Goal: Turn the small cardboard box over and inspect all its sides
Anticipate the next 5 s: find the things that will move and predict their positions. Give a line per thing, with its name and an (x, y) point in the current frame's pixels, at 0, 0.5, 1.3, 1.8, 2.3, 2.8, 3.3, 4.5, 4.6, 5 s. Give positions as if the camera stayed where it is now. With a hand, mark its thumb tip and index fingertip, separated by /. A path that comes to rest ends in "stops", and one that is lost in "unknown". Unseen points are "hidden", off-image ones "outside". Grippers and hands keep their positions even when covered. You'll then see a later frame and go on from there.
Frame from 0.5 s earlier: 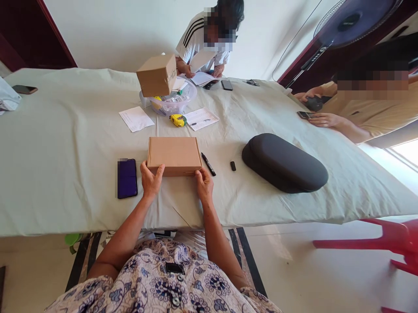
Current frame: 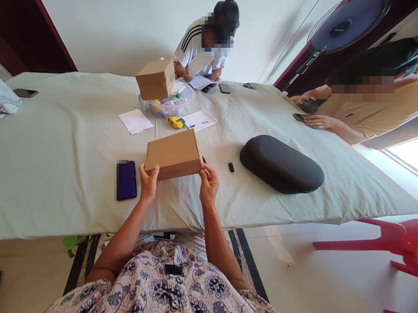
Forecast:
small flat cardboard box with printed corner: (174, 155) (179, 152) (179, 152) (179, 152) (173, 152) (167, 154) (161, 154) (174, 159) (174, 160) (173, 153)
left hand: (157, 166)/(148, 163) (153, 169)/(154, 163) (163, 177)/(161, 170) (160, 177)/(161, 170) (163, 178)/(164, 179) (170, 181)/(172, 187) (151, 164)/(142, 159) (165, 169)/(148, 156) (163, 168)/(149, 155) (165, 174)/(166, 162)
right hand: (202, 170)/(201, 166) (206, 162)/(202, 160) (195, 166)/(195, 161) (187, 177)/(185, 178) (187, 179)/(188, 174) (189, 174)/(185, 170) (178, 173)/(175, 171) (194, 172)/(192, 171) (192, 173)/(190, 173) (175, 183)/(165, 176)

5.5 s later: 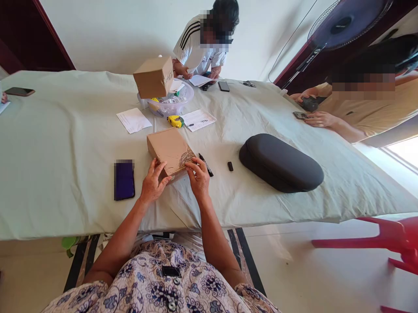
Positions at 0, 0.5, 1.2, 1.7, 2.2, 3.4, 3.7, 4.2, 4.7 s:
black marker pen: (206, 164) (206, 164) (206, 164) (206, 164) (206, 164) (206, 164) (204, 162) (204, 169) (191, 182)
left hand: (170, 176)/(165, 162) (156, 167)/(158, 159) (157, 166)/(153, 154) (158, 172)/(152, 158) stops
right hand: (187, 167)/(184, 165) (190, 167)/(188, 166) (183, 176)/(184, 171) (180, 173)/(188, 163) (181, 165)/(185, 154) (188, 163)/(186, 156) (201, 163)/(202, 156) (206, 168)/(201, 160) (181, 177)/(182, 175)

